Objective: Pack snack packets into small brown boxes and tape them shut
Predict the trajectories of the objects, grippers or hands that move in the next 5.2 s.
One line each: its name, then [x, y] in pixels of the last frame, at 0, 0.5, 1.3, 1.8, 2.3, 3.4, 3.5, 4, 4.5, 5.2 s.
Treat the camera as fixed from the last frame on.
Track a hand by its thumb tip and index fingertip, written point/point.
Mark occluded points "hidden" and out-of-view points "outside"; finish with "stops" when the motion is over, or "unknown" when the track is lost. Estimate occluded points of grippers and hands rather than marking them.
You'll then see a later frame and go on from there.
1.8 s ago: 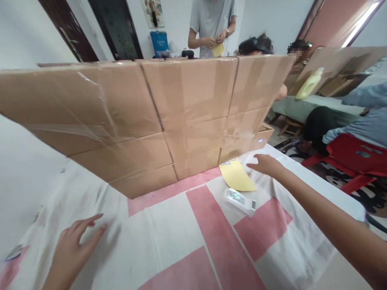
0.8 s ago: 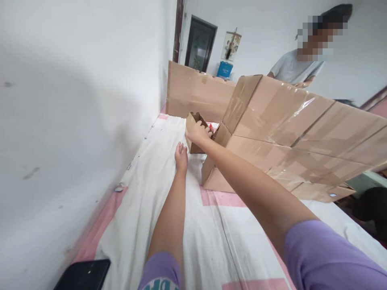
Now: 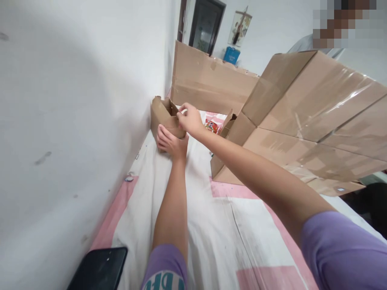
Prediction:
small brown cardboard box: [166, 121] [170, 122] [155, 199] outside outside outside outside outside outside outside
green and white drink carton: hidden hidden [218, 261] outside hidden outside outside outside outside hidden
left hand: [185, 130]/[158, 125] [184, 135]/[155, 128] [139, 234]/[112, 208] outside outside outside outside outside outside outside
right hand: [182, 113]/[180, 111] [192, 147]/[194, 142] [220, 282]/[212, 241] outside unknown

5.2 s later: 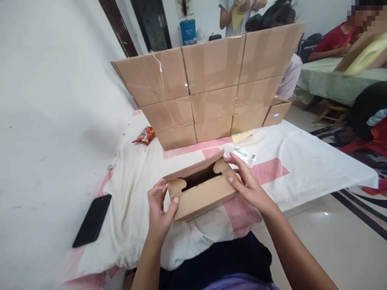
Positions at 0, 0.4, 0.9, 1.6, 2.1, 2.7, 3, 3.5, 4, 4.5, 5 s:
left hand: [175, 198]/[168, 182] [199, 208]/[197, 184] [198, 205]/[199, 186] [200, 206]/[198, 184] [200, 206]/[199, 184] [201, 206]/[199, 184] [201, 206]/[194, 182] [202, 206]/[193, 181] [203, 206]/[193, 181] [203, 206]/[192, 181] [187, 213]/[188, 189]
right hand: [230, 176]/[230, 153] [235, 169]/[224, 162] [250, 155]/[253, 156] [249, 154]/[254, 154] [254, 156]/[259, 160] [252, 159]/[262, 162] [250, 157]/[259, 164] unknown

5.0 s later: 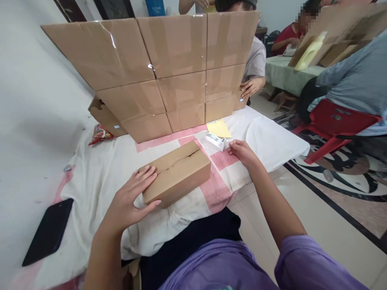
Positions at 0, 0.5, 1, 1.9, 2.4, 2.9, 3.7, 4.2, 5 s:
small brown cardboard box: [178, 173] [183, 175] [183, 175] [184, 170] [183, 171] [183, 169] stops
strip of clear tape: [226, 144] [195, 150] [180, 163] [179, 176] [166, 172] [175, 181] [181, 182] [162, 195] [171, 180]
left hand: [161, 199]/[160, 175] [210, 218]/[184, 184] [209, 208]/[185, 184] [173, 179]/[176, 178] [155, 177]/[160, 180] [167, 185]/[171, 181] [173, 186]/[178, 182] [146, 201]/[154, 200] [160, 191]/[167, 193]
right hand: [227, 143]/[232, 147] [198, 157]/[201, 155] [188, 172]/[187, 167] [186, 177]/[187, 178] [184, 173]/[185, 174] [185, 163]/[176, 172] [186, 175]/[189, 175] [179, 169]/[181, 171] [178, 171]/[176, 173]

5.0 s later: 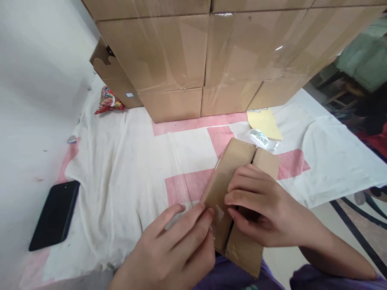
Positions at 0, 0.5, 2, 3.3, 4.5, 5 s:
small brown cardboard box: [239, 203] [239, 202] [244, 205] [250, 211] [235, 204] [227, 208]
strip of clear tape: [216, 214] [214, 216] [220, 217] [243, 221] [246, 205] [253, 231]
left hand: [204, 241]/[209, 236] [206, 243]/[215, 228] [211, 245]/[214, 234] [231, 216]/[217, 222] [248, 204]/[225, 200] [264, 240]/[228, 217]
right hand: [231, 206]/[230, 210] [220, 213]/[229, 220] [230, 204]/[235, 215] [257, 198]/[236, 184] [254, 184]/[233, 174] [243, 196]/[230, 178]

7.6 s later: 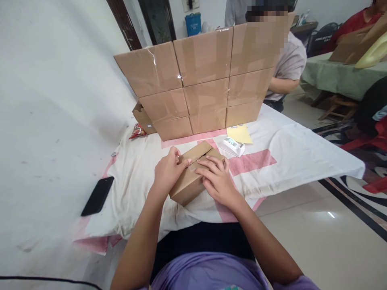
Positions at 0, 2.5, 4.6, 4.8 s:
small brown cardboard box: [195, 172] [278, 104] stops
small brown cardboard box: [144, 118] [144, 118] [170, 171] [190, 164]
red snack packet: [137, 131] [137, 131] [165, 152] [164, 151]
right hand: [206, 177]/[196, 173] [175, 133]/[171, 128] [172, 194]/[169, 196] [188, 191]/[184, 185]

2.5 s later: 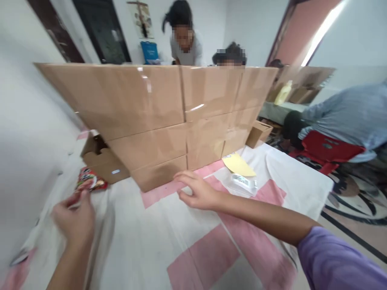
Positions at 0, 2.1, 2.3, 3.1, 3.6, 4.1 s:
small brown cardboard box: [104, 160] [197, 282] [225, 247] outside outside outside
red snack packet: [91, 180] [163, 223] [166, 228] [184, 259] outside [240, 280]
right hand: [181, 190]/[173, 183] outside outside [282, 264]/[282, 255] [296, 268]/[287, 257] [288, 265]/[298, 235]

